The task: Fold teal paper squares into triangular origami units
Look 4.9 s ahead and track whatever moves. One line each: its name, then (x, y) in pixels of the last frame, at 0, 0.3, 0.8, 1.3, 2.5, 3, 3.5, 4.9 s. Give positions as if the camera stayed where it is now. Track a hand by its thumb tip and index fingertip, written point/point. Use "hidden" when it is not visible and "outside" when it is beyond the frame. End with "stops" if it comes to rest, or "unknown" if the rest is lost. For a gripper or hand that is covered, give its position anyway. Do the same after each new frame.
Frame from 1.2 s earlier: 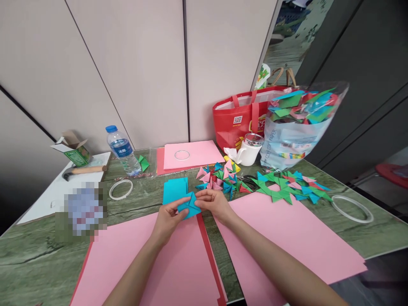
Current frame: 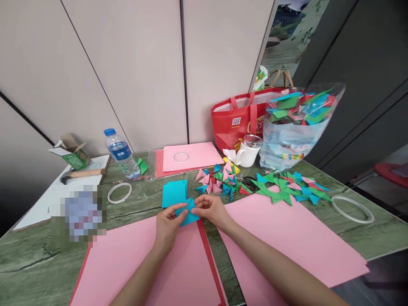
teal paper folded into a triangular unit: (189, 212) (188, 213) (191, 216) (192, 216) (182, 209) (183, 205) (186, 211) (190, 215)
left hand: (189, 209)/(187, 204) (190, 210)/(188, 206) (191, 213)/(190, 208) (192, 214)/(192, 209) (182, 206)/(179, 201) (176, 201)/(174, 188) (186, 207)/(182, 194) (187, 208)/(185, 206)
right hand: (191, 212)/(194, 205) (191, 213)/(193, 207) (195, 206)/(197, 207) (194, 200)/(201, 210) (189, 206)/(193, 211) (190, 210)/(193, 211) (193, 207)/(192, 203) (192, 208)/(192, 199)

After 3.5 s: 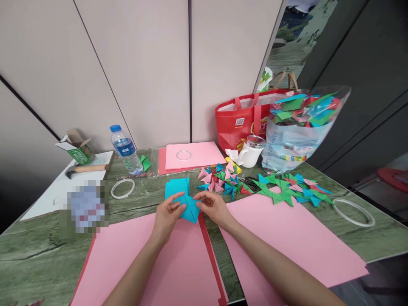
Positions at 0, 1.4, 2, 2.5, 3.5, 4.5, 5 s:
teal paper folded into a triangular unit: (189, 208) (192, 212) (192, 214) (192, 211) (193, 219) (191, 213) (191, 201)
left hand: (188, 204)/(184, 191) (190, 205)/(187, 203) (190, 206)/(191, 205) (188, 205)/(188, 205) (192, 207)/(195, 211) (188, 204)/(187, 212) (189, 206)/(190, 200)

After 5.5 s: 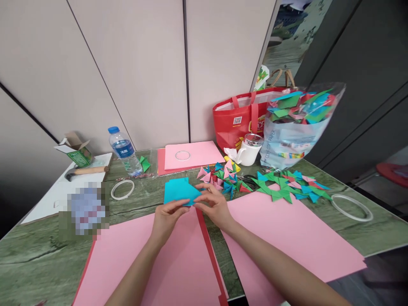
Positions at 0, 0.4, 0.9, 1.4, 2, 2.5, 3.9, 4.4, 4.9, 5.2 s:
left hand: (188, 208)/(189, 201) (189, 207)/(190, 205) (189, 206)/(189, 199) (190, 206)/(187, 198) (191, 207)/(188, 198) (190, 206)/(188, 199) (190, 209)/(190, 215) (139, 168)/(134, 163) (151, 173)/(146, 168) (191, 211)/(190, 205)
right hand: (195, 206)/(194, 204) (194, 206)/(195, 206) (194, 207)/(197, 202) (193, 208)/(195, 203) (194, 205)/(195, 207) (193, 205)/(198, 200) (187, 213)/(188, 205) (193, 205)/(193, 197) (193, 203)/(194, 195) (191, 211)/(190, 201)

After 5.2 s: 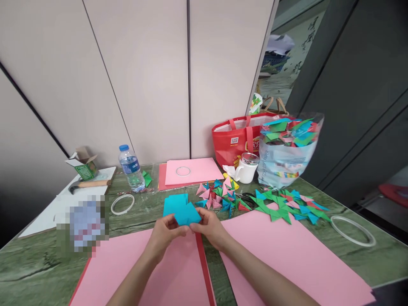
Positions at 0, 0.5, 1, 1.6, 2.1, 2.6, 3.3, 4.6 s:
left hand: (190, 227)/(189, 221) (189, 224)/(186, 224) (190, 228)/(187, 225) (189, 227)/(186, 227) (189, 228)/(188, 230) (190, 228)/(188, 229) (185, 223)/(180, 218) (184, 223)/(184, 216)

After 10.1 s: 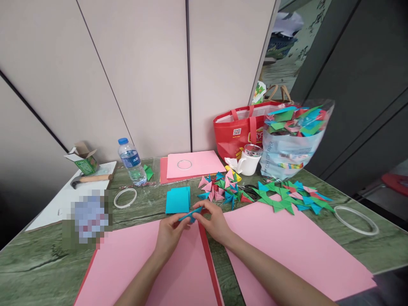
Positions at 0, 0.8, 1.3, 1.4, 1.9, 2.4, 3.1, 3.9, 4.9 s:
right hand: (195, 214)/(193, 209) (192, 221)/(189, 216) (194, 215)/(190, 210) (191, 219)/(188, 209) (192, 215)/(189, 214) (193, 217)/(193, 213) (193, 217)/(190, 214) (192, 218)/(191, 218) (192, 217)/(193, 217)

